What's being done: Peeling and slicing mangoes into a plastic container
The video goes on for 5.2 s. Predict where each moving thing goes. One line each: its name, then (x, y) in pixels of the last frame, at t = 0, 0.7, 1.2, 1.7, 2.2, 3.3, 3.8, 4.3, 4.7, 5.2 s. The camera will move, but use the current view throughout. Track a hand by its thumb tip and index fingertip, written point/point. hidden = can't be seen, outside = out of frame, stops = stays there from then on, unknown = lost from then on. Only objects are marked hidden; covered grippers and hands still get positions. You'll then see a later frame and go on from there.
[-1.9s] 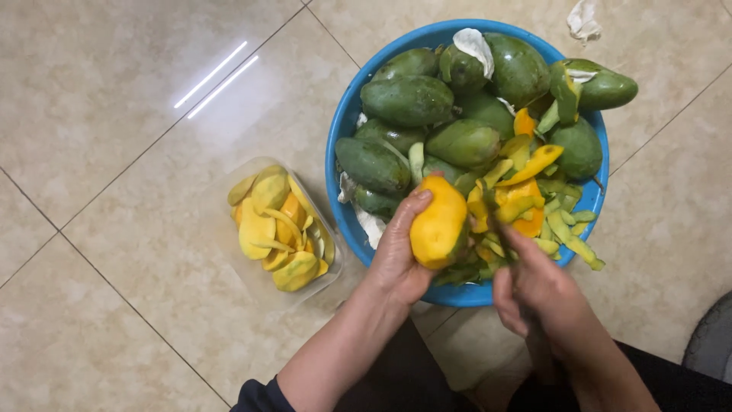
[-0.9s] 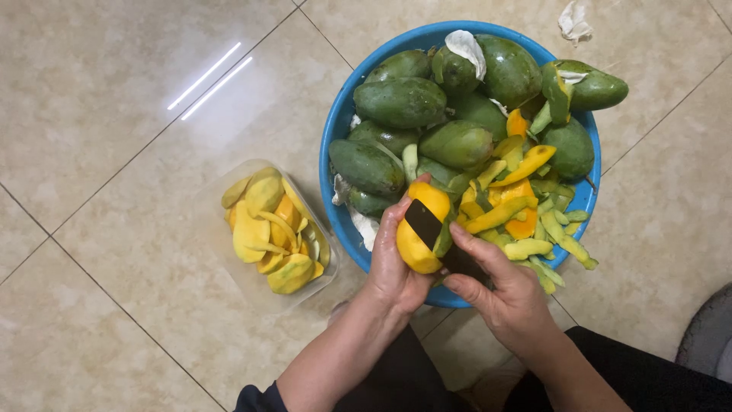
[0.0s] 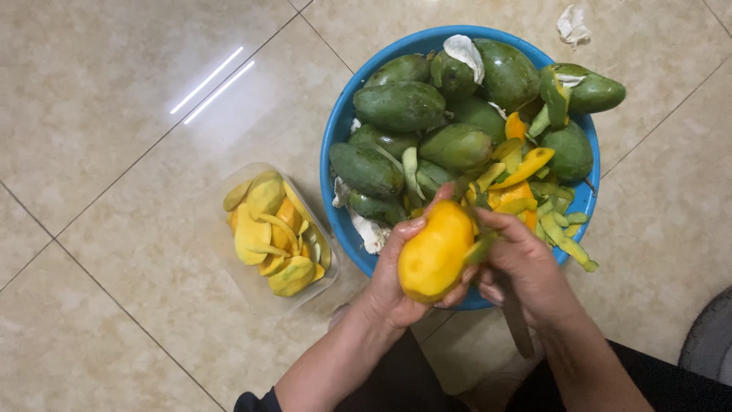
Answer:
dark-bladed knife: (503, 288) (523, 236) (394, 285) (364, 285) (368, 281) (347, 273) (337, 267) (343, 259) (354, 251) (337, 247)
peeled yellow mango: (436, 252) (392, 219) (356, 226) (342, 239) (338, 244) (314, 254) (314, 260) (317, 262) (307, 252) (317, 257)
left hand: (415, 214)/(448, 179) (362, 193)/(382, 164) (334, 201)/(338, 183) (318, 216)/(327, 199) (312, 223)/(323, 211) (291, 227)/(310, 220) (287, 229)/(309, 218) (286, 230)/(310, 221) (267, 259)/(303, 205) (304, 268)/(304, 211)
right hand: (489, 243)/(480, 210) (537, 206)/(476, 210) (403, 311)/(393, 228) (374, 311)/(352, 237) (377, 302)/(355, 236) (357, 295)/(331, 244) (337, 291)/(312, 229) (343, 283)/(321, 231) (357, 281)/(334, 210) (336, 279)/(304, 217)

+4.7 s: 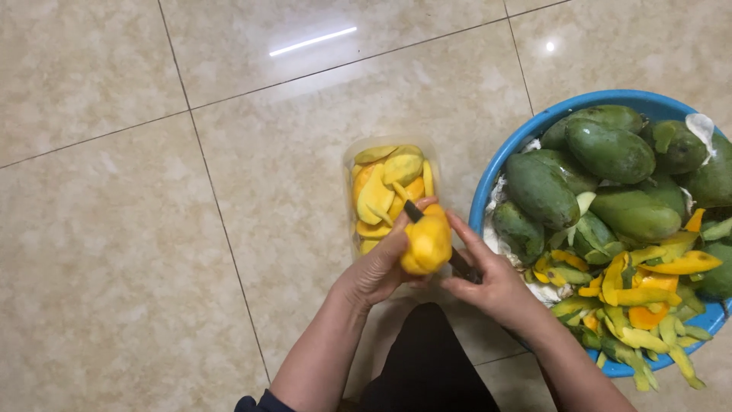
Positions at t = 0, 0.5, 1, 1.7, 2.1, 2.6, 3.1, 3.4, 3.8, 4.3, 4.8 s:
dark-bladed knife: (455, 259) (441, 246) (427, 238) (434, 254) (449, 288) (440, 268) (446, 260) (441, 249) (421, 232) (415, 238) (454, 276)
peeled yellow mango: (427, 240) (418, 246) (399, 252) (377, 222) (397, 208) (410, 222) (400, 232) (404, 241) (397, 248) (390, 258) (384, 242)
left hand: (404, 230)/(429, 193) (412, 252)/(416, 198) (386, 249)/(409, 212) (365, 204)/(370, 176) (383, 189)/(395, 165) (399, 201)/(417, 185) (392, 199)/(401, 189) (400, 202)/(408, 201) (401, 214)/(407, 213) (394, 240)/(404, 224) (377, 231)/(386, 198)
right hand: (445, 287)/(453, 211) (424, 276)/(422, 204) (412, 271)/(409, 206) (421, 284)/(437, 219) (442, 306)/(452, 246) (432, 288)/(439, 228) (434, 276)/(442, 215) (422, 263)/(425, 207) (408, 258)/(409, 205) (410, 249)/(408, 213) (437, 238)/(426, 217)

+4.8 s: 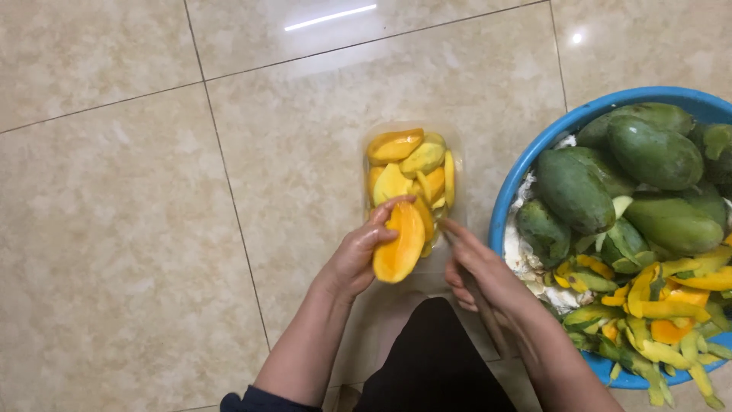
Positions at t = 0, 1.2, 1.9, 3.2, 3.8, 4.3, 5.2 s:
dark-bladed knife: (471, 284) (440, 266) (441, 263) (448, 249) (436, 236) (424, 231) (426, 227)
peeled yellow mango: (399, 243) (427, 218) (437, 234) (438, 248) (417, 256) (394, 256) (385, 239)
left hand: (393, 232)/(404, 197) (425, 183)/(433, 186) (419, 188)/(434, 200) (445, 250)/(435, 201) (428, 249)/(433, 221) (395, 228)/(414, 230) (380, 232)/(382, 223)
right hand: (456, 243)/(445, 219) (434, 287)/(442, 222) (439, 284)/(443, 213) (431, 279)/(444, 196) (414, 264)/(415, 196) (405, 262)/(408, 223) (411, 250)/(419, 210)

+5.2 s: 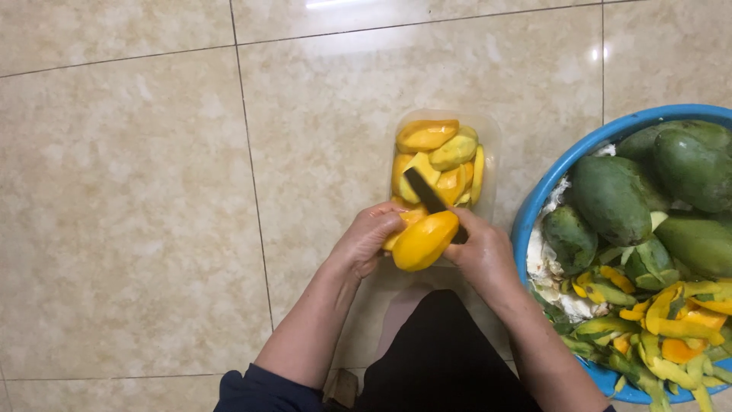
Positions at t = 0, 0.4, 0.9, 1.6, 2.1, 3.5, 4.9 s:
dark-bladed knife: (452, 225) (476, 227) (495, 284) (465, 275) (471, 256) (469, 268) (471, 243)
peeled yellow mango: (406, 232) (402, 219) (421, 205) (436, 214) (458, 228) (454, 259) (455, 250)
left hand: (402, 224)/(404, 215) (390, 218)/(399, 195) (409, 172)/(429, 155) (424, 176)/(437, 172) (420, 186)/(468, 180) (451, 213)/(459, 222) (455, 261)/(456, 273)
right hand: (434, 246)/(446, 207) (453, 245)/(489, 178) (500, 293)/(504, 242) (459, 291)/(465, 234) (463, 276)/(476, 214) (462, 297)/(456, 219) (471, 267)/(486, 200)

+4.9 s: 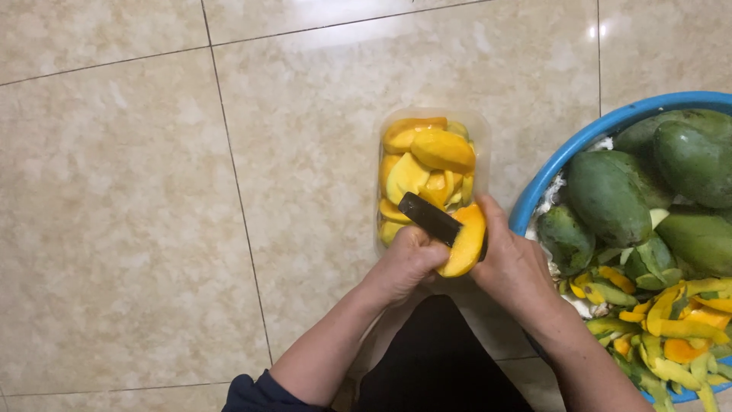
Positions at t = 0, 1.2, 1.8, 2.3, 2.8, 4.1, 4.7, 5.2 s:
dark-bladed knife: (467, 238) (465, 269) (641, 408) outside outside (678, 389) (666, 365) (699, 360)
peeled yellow mango: (446, 246) (403, 238) (617, 297) outside stops
light green mango: (700, 240) (700, 240) (700, 240) (700, 240) (700, 240) (685, 332) (673, 344) (709, 352)
left hand: (448, 257)/(449, 269) (387, 246)/(399, 232) (538, 284)/(546, 254) (611, 264)/(646, 250) (563, 231)/(638, 206) (662, 369)/(719, 303) (629, 366)/(699, 318) (659, 386)/(703, 271)
right hand: (467, 262)/(481, 193) (434, 282)/(469, 224) (612, 388)/(661, 324) outside outside outside/(714, 339) (643, 379)/(694, 334) (672, 394)/(722, 356)

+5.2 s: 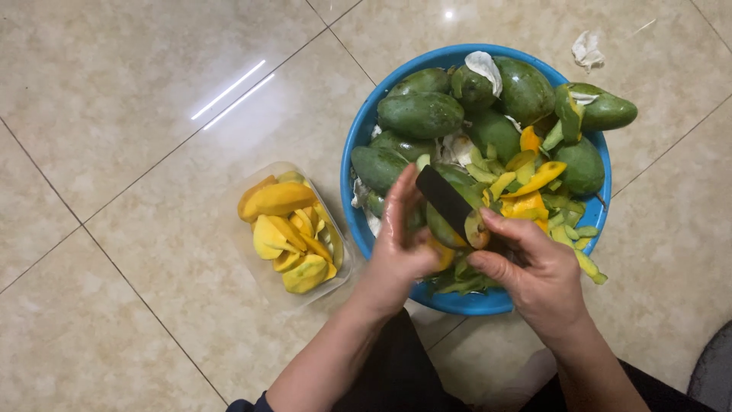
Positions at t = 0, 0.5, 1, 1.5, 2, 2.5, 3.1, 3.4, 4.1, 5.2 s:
dark-bladed knife: (471, 224) (473, 269) (482, 265) (473, 239) (479, 247) (489, 235) (501, 256) (498, 294) (484, 277) (493, 235)
light green mango: (453, 217) (439, 223) (441, 228) (443, 247) (438, 238) (452, 251) (485, 281) (443, 220) (447, 218) (466, 253)
left hand: (443, 261)/(415, 168) (421, 192)/(435, 186) (425, 197)/(438, 190) (442, 205)/(445, 195) (428, 198)/(431, 202) (453, 222)/(448, 213) (494, 259)/(510, 247) (427, 195)/(449, 180) (425, 194)/(442, 198) (462, 222)/(458, 216)
right hand: (470, 260)/(482, 212) (460, 295)/(484, 229) (470, 288)/(477, 228) (460, 258)/(467, 202) (469, 269)/(473, 211) (484, 247)/(479, 200) (513, 231)/(485, 234) (509, 253)/(499, 315) (472, 298)/(489, 238) (488, 233)/(489, 194)

